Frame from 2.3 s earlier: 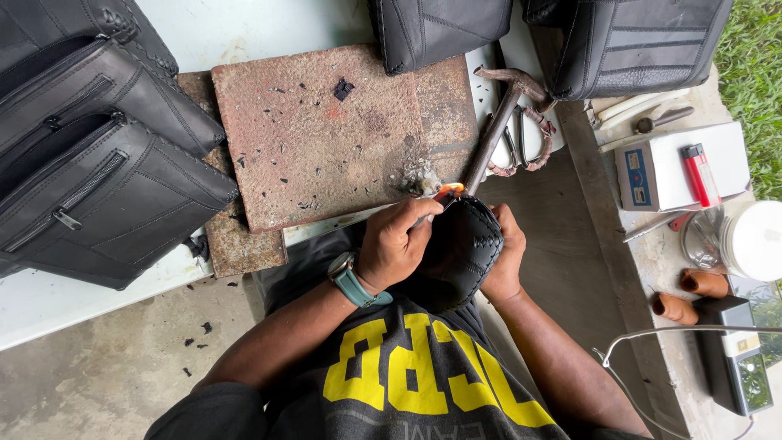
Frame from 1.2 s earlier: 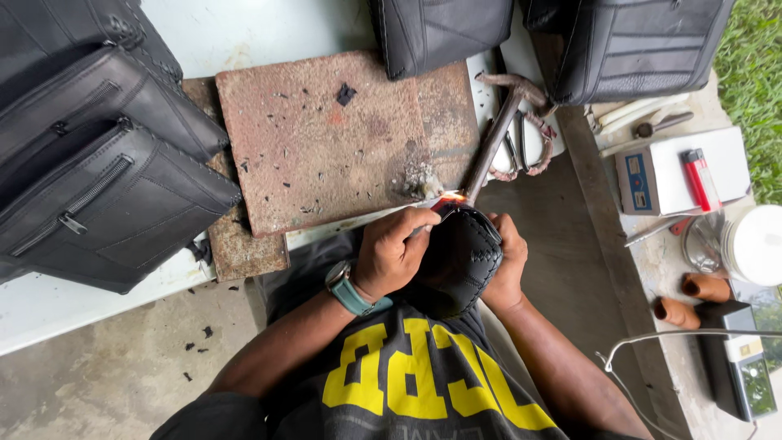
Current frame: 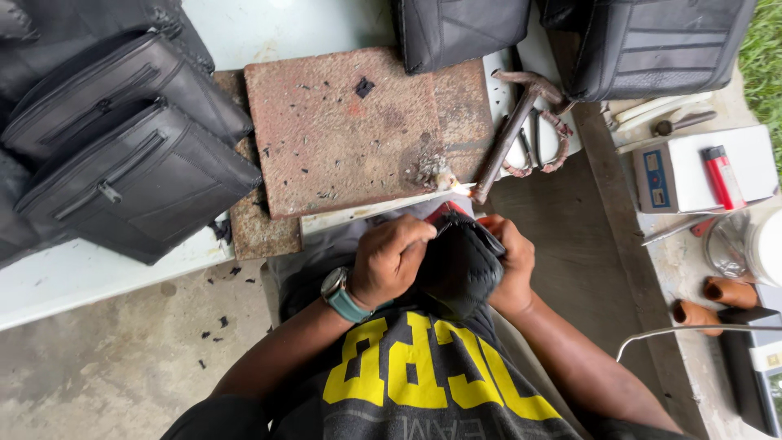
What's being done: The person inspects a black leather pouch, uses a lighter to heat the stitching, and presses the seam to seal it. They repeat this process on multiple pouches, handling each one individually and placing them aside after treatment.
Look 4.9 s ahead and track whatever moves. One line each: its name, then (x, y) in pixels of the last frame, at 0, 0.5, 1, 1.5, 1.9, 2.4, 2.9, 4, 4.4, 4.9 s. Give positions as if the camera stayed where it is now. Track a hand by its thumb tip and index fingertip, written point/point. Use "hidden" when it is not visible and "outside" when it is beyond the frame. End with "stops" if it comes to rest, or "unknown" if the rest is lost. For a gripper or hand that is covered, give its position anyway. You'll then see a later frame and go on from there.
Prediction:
black leather pouch: (461, 263) (451, 317) (444, 318) (417, 360) (389, 380) (450, 325) (466, 308) (458, 318) (450, 323) (452, 304)
left hand: (423, 235)/(429, 228) (429, 322)/(434, 281) (428, 354)/(422, 303) (393, 343)/(409, 303) (348, 377)/(371, 340) (431, 338)/(430, 306) (450, 281)/(439, 233) (440, 288)/(437, 252) (435, 286)/(429, 262) (430, 263)/(421, 223)
right hand: (465, 244)/(490, 243) (450, 307)/(486, 308) (450, 310)/(485, 315) (439, 349)/(432, 301) (446, 319)/(444, 309) (491, 360)/(497, 263) (495, 279)/(511, 225) (461, 285)/(484, 257) (455, 281)/(480, 275) (454, 258)/(474, 227)

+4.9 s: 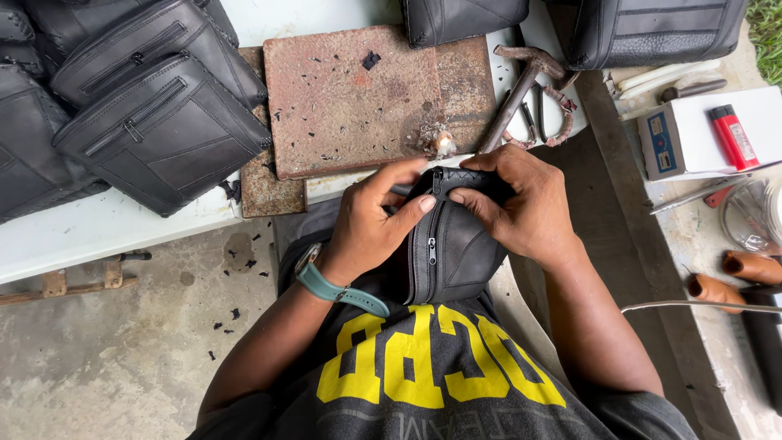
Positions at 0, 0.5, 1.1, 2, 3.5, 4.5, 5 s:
black leather pouch: (452, 242) (455, 238) (418, 217) (389, 185) (364, 250) (370, 233) (385, 261)
left hand: (430, 203)/(422, 166) (428, 198)/(420, 179) (336, 203)/(326, 197) (314, 172)/(311, 156) (280, 266)/(268, 191) (434, 321)/(413, 290) (325, 245)/(296, 203)
right hand: (453, 197)/(470, 164) (487, 144)/(489, 156) (473, 225)/(480, 147) (511, 168)/(449, 161) (392, 204)/(415, 139) (409, 200)/(355, 111) (420, 206)/(431, 153)

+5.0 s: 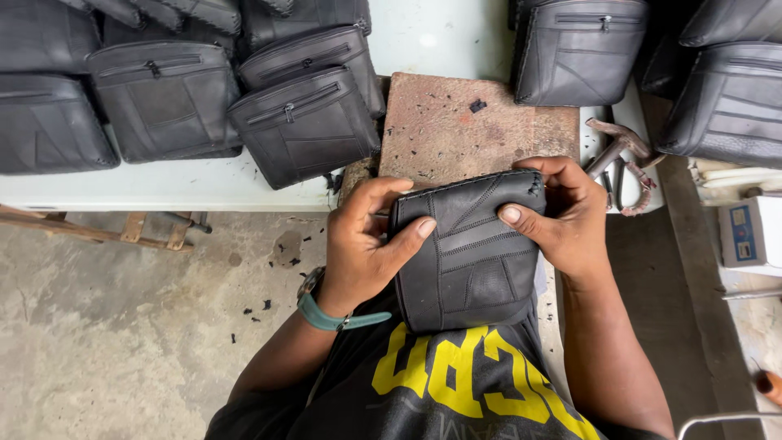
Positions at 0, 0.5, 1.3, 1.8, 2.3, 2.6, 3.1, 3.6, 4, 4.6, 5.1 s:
black leather pouch: (467, 251) (474, 261) (467, 266) (467, 276) (473, 278) (493, 286) (504, 266) (506, 259) stops
left hand: (428, 221)/(412, 182) (442, 216)/(424, 183) (485, 207)/(487, 178) (480, 206)/(481, 196) (489, 233)/(483, 206) (512, 230)/(502, 220) (519, 206)/(509, 205) (518, 197)/(510, 198) stops
right hand: (503, 212)/(521, 172) (509, 210)/(531, 194) (494, 212)/(519, 207) (481, 225)/(512, 216) (509, 236)/(522, 220) (521, 233)/(536, 230) (525, 217)/(538, 218) (525, 209)/(537, 209) stops

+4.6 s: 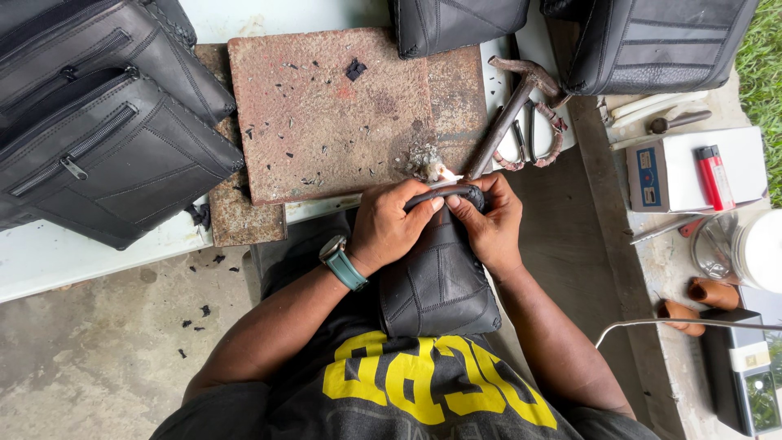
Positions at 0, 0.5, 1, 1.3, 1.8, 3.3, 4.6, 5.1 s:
black leather pouch: (437, 265) (437, 263) (437, 263) (437, 263) (433, 285) (386, 314) (364, 322) (367, 325)
left hand: (440, 199)/(429, 196) (439, 194)/(432, 190) (439, 193)/(430, 189) (438, 193)/(427, 190) (433, 221)/(439, 200) (361, 270)/(345, 242) (330, 295)/(320, 273) (342, 297)/(333, 278)
right hand: (451, 198)/(466, 194) (451, 195)/(467, 191) (450, 193)/(465, 189) (450, 191)/(465, 188) (446, 216)/(460, 209) (419, 289)/(421, 250) (392, 291)/(411, 247) (394, 291)/(408, 264)

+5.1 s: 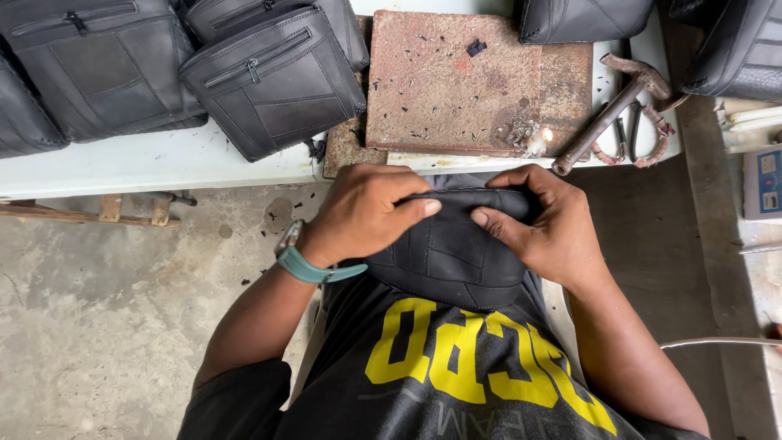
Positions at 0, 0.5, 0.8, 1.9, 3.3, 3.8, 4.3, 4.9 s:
black leather pouch: (450, 244) (438, 246) (424, 242) (502, 217) (509, 202) (510, 219) (495, 232) (492, 217)
left hand: (436, 208)/(428, 194) (445, 201)/(437, 199) (422, 190)/(428, 185) (520, 165)/(508, 159) (523, 148)/(507, 148) (519, 187)/(537, 151) (503, 198)/(501, 156) (514, 165)/(502, 155)
right hand: (478, 219)/(494, 197) (454, 210)/(465, 192) (441, 198)/(452, 189) (539, 175)/(544, 168) (539, 158)/(540, 156) (540, 189)/(550, 175) (523, 197)/(535, 180) (522, 178)/(534, 172)

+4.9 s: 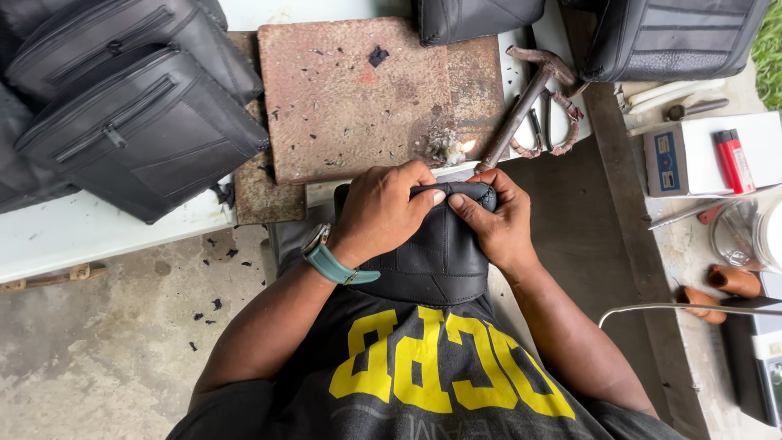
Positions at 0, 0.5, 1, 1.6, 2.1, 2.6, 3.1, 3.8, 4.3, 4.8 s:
black leather pouch: (428, 247) (434, 229) (435, 225) (433, 224) (430, 257) (364, 253) (324, 263) (329, 257) (330, 265) (321, 286)
left hand: (441, 194)/(428, 185) (454, 174)/(438, 170) (453, 169)/(437, 163) (451, 169)/(434, 166) (440, 213)/(452, 183) (342, 229)/(328, 208) (293, 253)/(287, 168) (302, 272)/(292, 230) (318, 270)/(316, 227) (315, 263)/(306, 228)
right hand: (454, 200)/(465, 191) (464, 182)/(473, 179) (463, 175)/(473, 172) (460, 178)/(470, 175) (455, 211)/(468, 203) (400, 254)/(419, 181) (357, 220)/(352, 164) (356, 237)/(369, 210) (347, 244)/(364, 214) (333, 257)/(345, 236)

